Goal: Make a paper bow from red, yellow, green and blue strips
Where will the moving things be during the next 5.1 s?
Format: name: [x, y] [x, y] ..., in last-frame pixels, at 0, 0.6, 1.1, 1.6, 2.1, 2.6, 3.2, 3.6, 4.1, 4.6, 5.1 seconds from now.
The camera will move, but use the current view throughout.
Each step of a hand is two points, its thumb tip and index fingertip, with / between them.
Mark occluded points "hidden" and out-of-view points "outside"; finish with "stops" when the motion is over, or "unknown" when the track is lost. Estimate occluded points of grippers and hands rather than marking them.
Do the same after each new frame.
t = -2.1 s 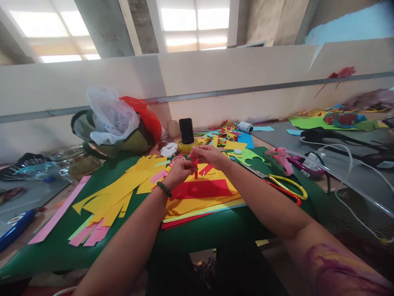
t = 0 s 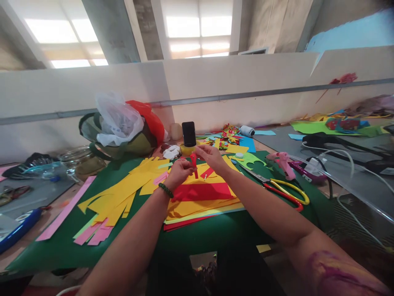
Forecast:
red paper strip: [195, 164] [196, 166] [192, 158] [190, 158] [184, 153] [185, 158] hidden hidden hidden hidden hidden
red paper strip: hidden hidden hidden hidden hidden hidden hidden [192, 177] [193, 171] [179, 165] [202, 175]
left hand: [197, 169]/[194, 173] [199, 170]/[195, 172] [199, 166]/[195, 167] [198, 163]/[192, 165] [194, 159]/[188, 162] [193, 160]/[190, 163] [188, 158]/[187, 155] [196, 175]/[191, 175] [194, 172]/[189, 174] [186, 157]/[183, 161] [200, 174]/[197, 178]
right hand: [192, 149]/[193, 150] [190, 154]/[193, 153] [190, 162]/[192, 155] [191, 159]/[192, 154] [188, 165]/[190, 158] [191, 169]/[190, 161] [198, 172]/[192, 163] [199, 180]/[188, 168] [195, 162]/[192, 155] [240, 174]/[237, 175] [266, 195]/[262, 197]

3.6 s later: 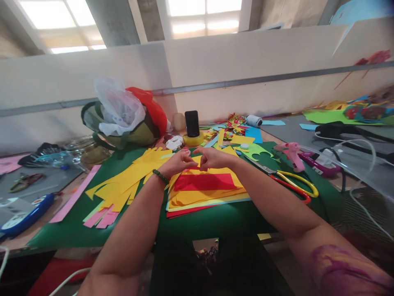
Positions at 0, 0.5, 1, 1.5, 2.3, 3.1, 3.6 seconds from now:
red paper strip: [195, 167] [196, 161] [181, 154] [205, 165] [206, 166] [207, 171] [203, 170]
left hand: [198, 165]/[193, 165] [196, 162]/[191, 164] [188, 147]/[185, 151] [203, 164]/[200, 168] [207, 167]/[203, 169] [213, 171]/[207, 174] [208, 181]/[204, 181]
right hand: [201, 171]/[190, 158] [198, 152]/[195, 145] [244, 164]/[241, 165] [271, 187]/[266, 188] [215, 167]/[219, 174] [207, 171]/[208, 177] [200, 166]/[205, 175]

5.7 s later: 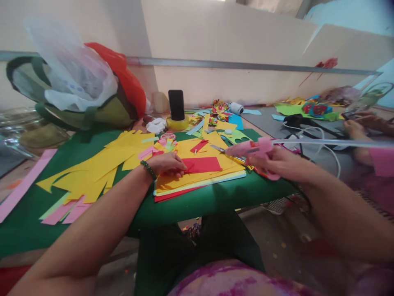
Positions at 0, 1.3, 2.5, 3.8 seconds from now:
red paper strip: [188, 169] [188, 171] [187, 171] [174, 138]
pink hot glue gun: [255, 152] [209, 162] [207, 162] [262, 134]
left hand: [191, 172]/[184, 173] [190, 173]/[184, 172] [191, 174]/[185, 173] [176, 138]/[170, 139]
right hand: [244, 158]/[249, 168] [199, 170]/[220, 175] [197, 170]/[220, 175] [253, 134]/[256, 137]

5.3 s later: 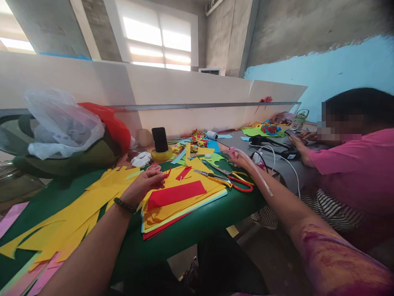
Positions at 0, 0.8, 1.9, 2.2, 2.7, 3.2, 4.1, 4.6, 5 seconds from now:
red paper strip: [166, 173] [170, 173] [173, 172] [172, 173] [167, 171] [171, 172] stops
right hand: [229, 159]/[233, 163] [213, 162]/[212, 165] [174, 162]/[175, 161] [178, 159]/[182, 157] [168, 175]/[175, 172] [172, 168]/[177, 172] [171, 175]/[171, 163] stops

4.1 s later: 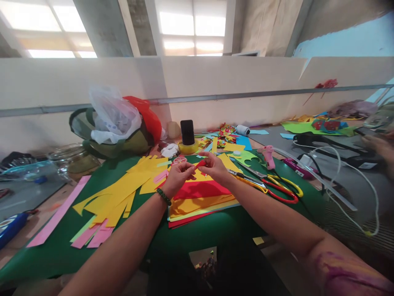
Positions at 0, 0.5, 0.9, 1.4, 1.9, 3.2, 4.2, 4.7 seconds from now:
red paper strip: [200, 164] [202, 163] [199, 164] [199, 166] [197, 166] hidden hidden [205, 187]
left hand: [201, 166]/[195, 171] [202, 167]/[196, 171] [199, 165]/[193, 170] [200, 169]/[195, 170] [194, 171]/[189, 169] unknown
right hand: [197, 168]/[198, 156] [198, 168]/[198, 157] [199, 169]/[199, 156] [200, 167]/[200, 155] [201, 170]/[200, 156] [231, 135]/[231, 138] [222, 141]/[224, 139] [211, 148]/[211, 146]

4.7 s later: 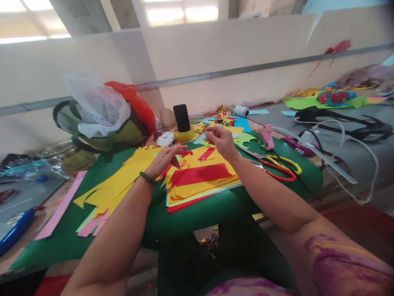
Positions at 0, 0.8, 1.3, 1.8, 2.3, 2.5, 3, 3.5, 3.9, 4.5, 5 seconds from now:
red paper strip: [186, 153] [186, 153] [186, 153] [186, 153] [186, 153] [186, 153] [186, 153] [186, 153] [186, 153] [186, 153] [169, 156]
left hand: [182, 145]/[188, 148] [183, 147]/[191, 148] [115, 133]/[128, 131] [182, 153]/[182, 144] [176, 146]/[173, 147] [165, 141]/[164, 140] [160, 138]/[161, 140] [167, 143]/[170, 147] [176, 147]/[175, 152] [170, 144]/[183, 166] [174, 143]/[180, 145]
right hand: [205, 132]/[205, 130] [193, 163]/[184, 149] [200, 146]/[201, 141] [185, 155]/[187, 133] [216, 122]/[213, 120] [228, 115]/[229, 115] [219, 120]/[224, 118] [216, 162]/[217, 159] [230, 177]/[232, 180] [190, 140]/[188, 136] [182, 179]/[173, 181]

